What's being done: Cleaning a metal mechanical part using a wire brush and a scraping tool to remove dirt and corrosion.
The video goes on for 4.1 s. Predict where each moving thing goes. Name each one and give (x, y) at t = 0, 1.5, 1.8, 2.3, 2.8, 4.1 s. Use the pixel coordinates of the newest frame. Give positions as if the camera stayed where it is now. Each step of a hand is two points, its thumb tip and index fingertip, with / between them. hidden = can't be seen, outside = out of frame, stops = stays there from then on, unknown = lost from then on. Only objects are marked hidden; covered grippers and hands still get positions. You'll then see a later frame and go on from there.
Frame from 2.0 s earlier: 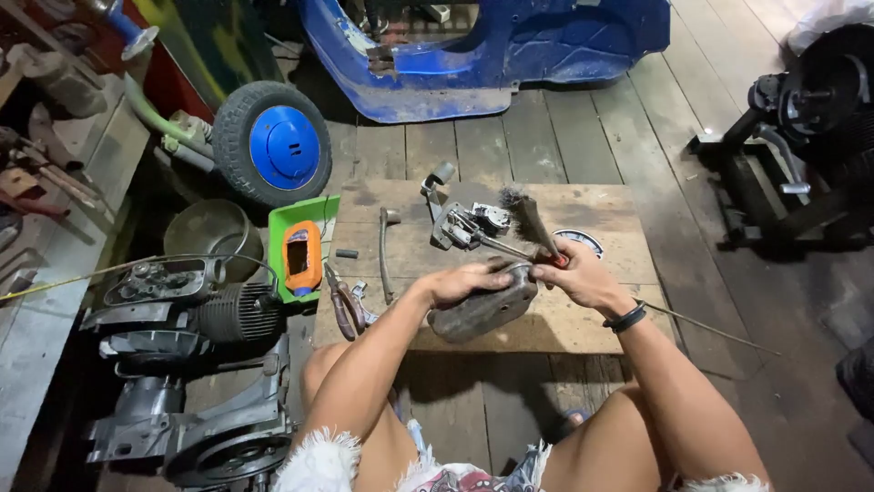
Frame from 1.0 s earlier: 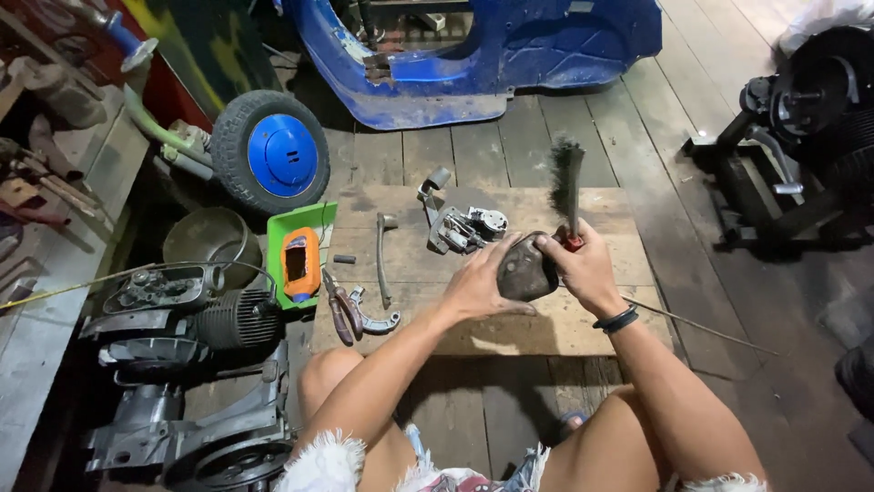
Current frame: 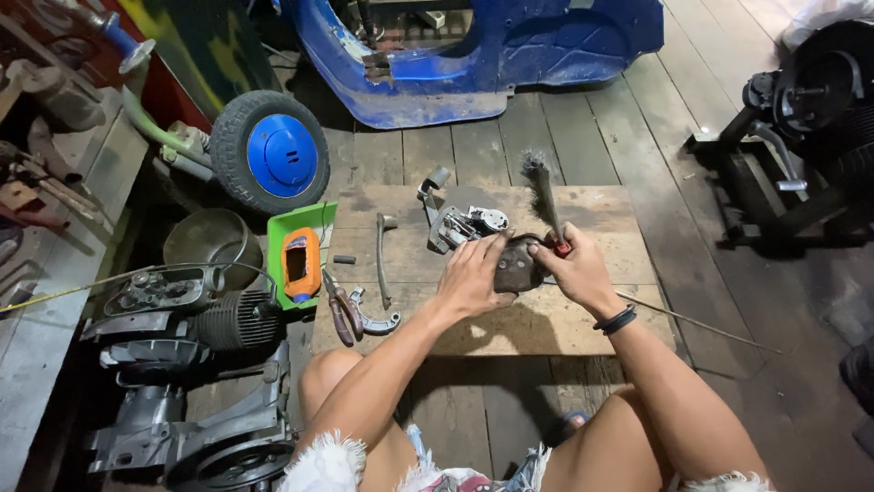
wire brush with red handle: (549, 205) (542, 214) (539, 213) (538, 213) (535, 214) (533, 221)

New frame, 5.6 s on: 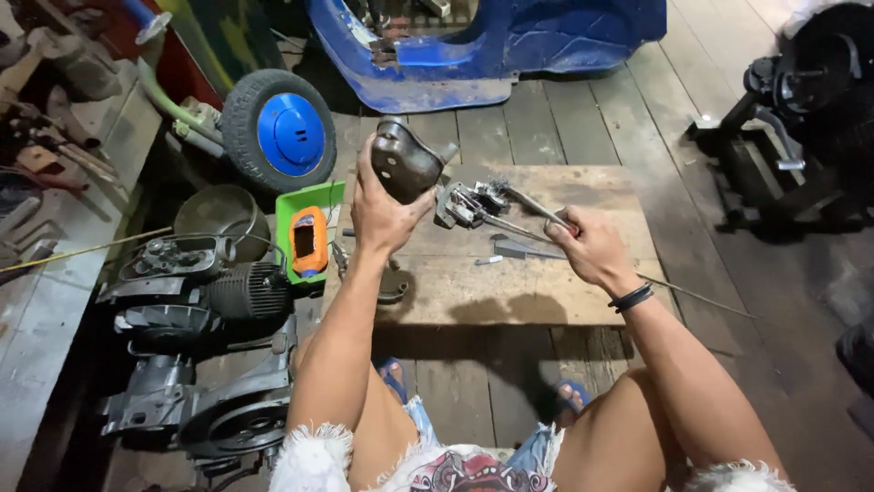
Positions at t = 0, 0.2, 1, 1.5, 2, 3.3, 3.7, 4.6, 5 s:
oblong gray metal cover: (404, 161) (406, 161) (456, 189) (489, 191) (474, 211) (451, 199) (460, 202) (429, 199) (433, 206)
wire brush with red handle: (538, 209) (523, 199) (524, 189) (540, 168) (527, 183) (534, 187) (536, 184) (526, 178) (522, 180)
left hand: (437, 189)/(373, 130) (431, 192)/(373, 131) (452, 223)/(443, 154) (480, 233)/(477, 154) (471, 244)/(461, 179) (475, 221)/(434, 168) (482, 229)/(441, 172) (390, 176)/(426, 168) (399, 180)/(428, 170)
right hand: (553, 233)/(555, 230) (546, 209)/(543, 231) (540, 193)/(540, 220) (554, 170)/(538, 207) (545, 192)/(542, 228) (550, 192)/(530, 217) (549, 190)/(530, 218) (540, 194)/(531, 211) (537, 195)/(529, 212)

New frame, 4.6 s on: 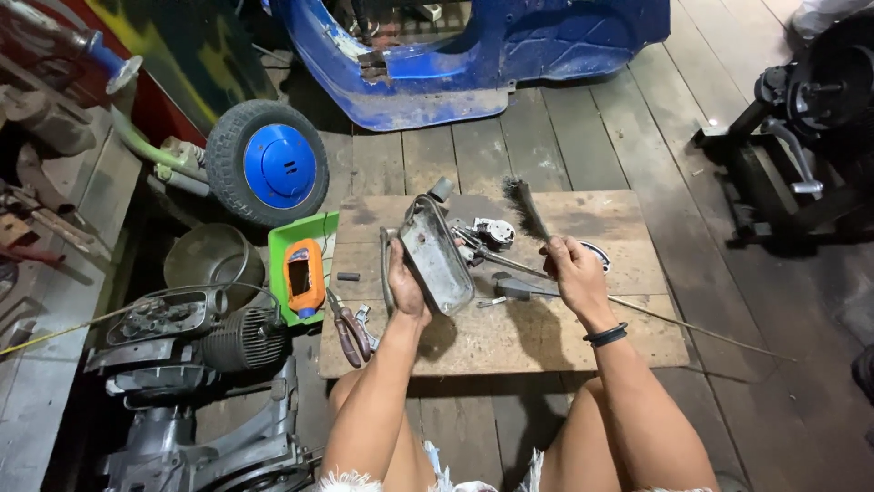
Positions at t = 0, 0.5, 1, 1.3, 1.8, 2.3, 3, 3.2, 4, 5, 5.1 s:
oblong gray metal cover: (436, 257) (440, 264) (436, 260) (433, 255) (435, 257) (436, 259) (455, 265) (454, 266) (448, 265) (446, 262) (441, 261)
wire brush with red handle: (537, 223) (532, 224) (537, 221) (530, 219) (520, 227) (521, 223) (513, 231) (515, 229) stops
left hand: (393, 236)/(431, 223) (403, 239)/(433, 225) (401, 236)/(432, 227) (392, 232)/(427, 222) (383, 233)/(422, 219) (391, 234)/(422, 221) (415, 234)/(445, 228) (418, 235)/(446, 228) (411, 236)/(448, 232) (418, 238)/(418, 222) (419, 237)/(416, 220)
right hand: (553, 240)/(543, 256) (550, 241)/(541, 256) (539, 250)/(543, 258) (536, 259)/(540, 242) (529, 270)/(532, 226) (525, 268)/(529, 243) (522, 270)/(526, 254) (521, 269)/(529, 261) (524, 260)/(528, 248) (518, 258)/(530, 261) (520, 254)/(534, 265)

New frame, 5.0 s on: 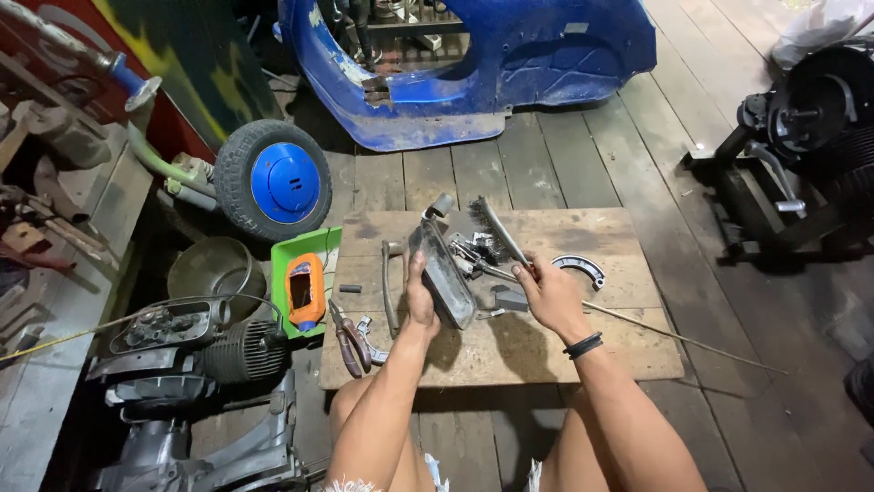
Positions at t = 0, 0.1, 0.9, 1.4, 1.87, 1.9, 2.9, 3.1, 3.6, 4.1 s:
oblong gray metal cover: (444, 275) (439, 273) (448, 279) (449, 279) (448, 279) (448, 279) (449, 282) (451, 285) stops
left hand: (417, 251)/(417, 236) (419, 250)/(415, 234) (426, 256)/(420, 237) (426, 254)/(422, 238) (427, 255)/(422, 238) (427, 255)/(421, 237) (430, 256)/(423, 239) (434, 259)/(424, 242) (445, 257)/(427, 247) (447, 256)/(430, 248)
right hand: (513, 270)/(525, 274) (515, 267)/(529, 278) (522, 268)/(528, 259) (522, 269)/(528, 257) (521, 270)/(529, 257) (521, 270)/(529, 257) (515, 267)/(530, 274) (511, 270)/(528, 279) (513, 277)/(517, 261) (509, 279)/(517, 270)

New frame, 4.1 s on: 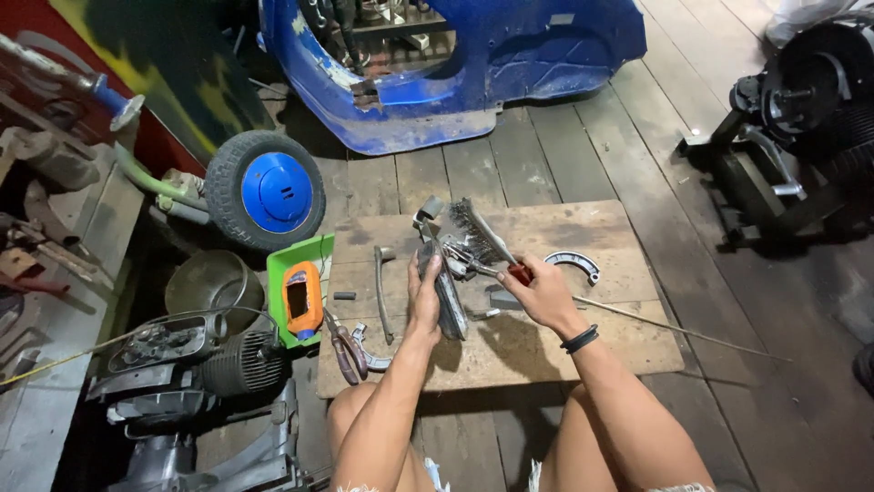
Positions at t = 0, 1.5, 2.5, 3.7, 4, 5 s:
oblong gray metal cover: (445, 291) (426, 285) (430, 287) stops
wire brush with red handle: (492, 241) (479, 278) (474, 271) (477, 253) stops
left hand: (436, 257)/(420, 249) (409, 255)/(390, 250) (416, 252)/(399, 243) (420, 254)/(403, 245) stops
right hand: (498, 277)/(506, 268) (502, 304)/(501, 288) (492, 301)/(497, 287) (494, 283)/(497, 269) (491, 281)/(498, 277) (492, 280)/(504, 278)

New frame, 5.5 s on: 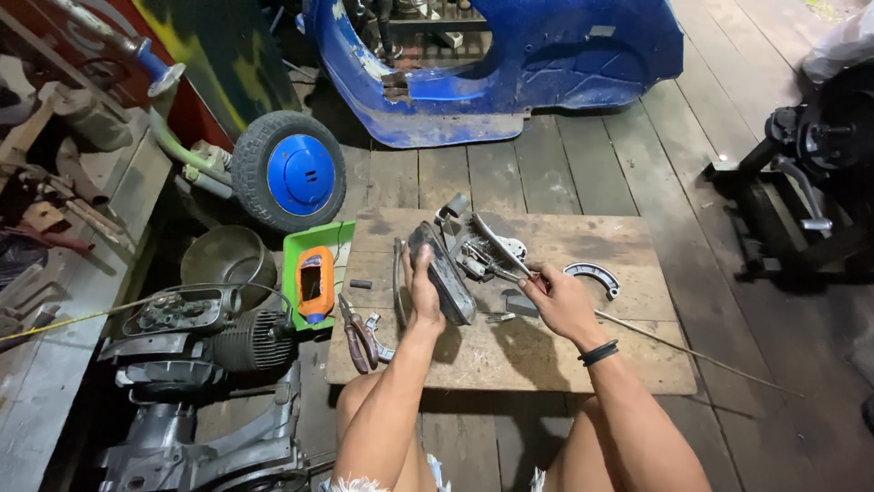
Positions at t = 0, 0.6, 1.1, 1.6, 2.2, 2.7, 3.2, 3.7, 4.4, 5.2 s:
oblong gray metal cover: (444, 275) (460, 284) (459, 283) (466, 288) (461, 279) (444, 263) (450, 274) (450, 277) (402, 250) (416, 246)
wire brush with red handle: (505, 250) (507, 249) (510, 249) (512, 247) (509, 253) (515, 246) (476, 283) (522, 272) (499, 268) (475, 274)
left hand: (429, 244)/(415, 235) (455, 250)/(438, 237) (452, 249)/(436, 236) (459, 252)/(442, 238) (445, 247)/(432, 233) (412, 235)/(424, 226) (416, 240)/(421, 237) (441, 242)/(428, 227) (357, 237)/(382, 221) (389, 217)/(391, 210)
right hand: (520, 285)/(528, 279) (526, 285)/(527, 270) (526, 283)/(529, 270) (529, 281)/(533, 259) (525, 286)/(527, 278) (531, 278)/(527, 261) (506, 313)/(495, 292) (543, 298)/(540, 288) (523, 299)/(525, 288) (503, 310)/(497, 284)

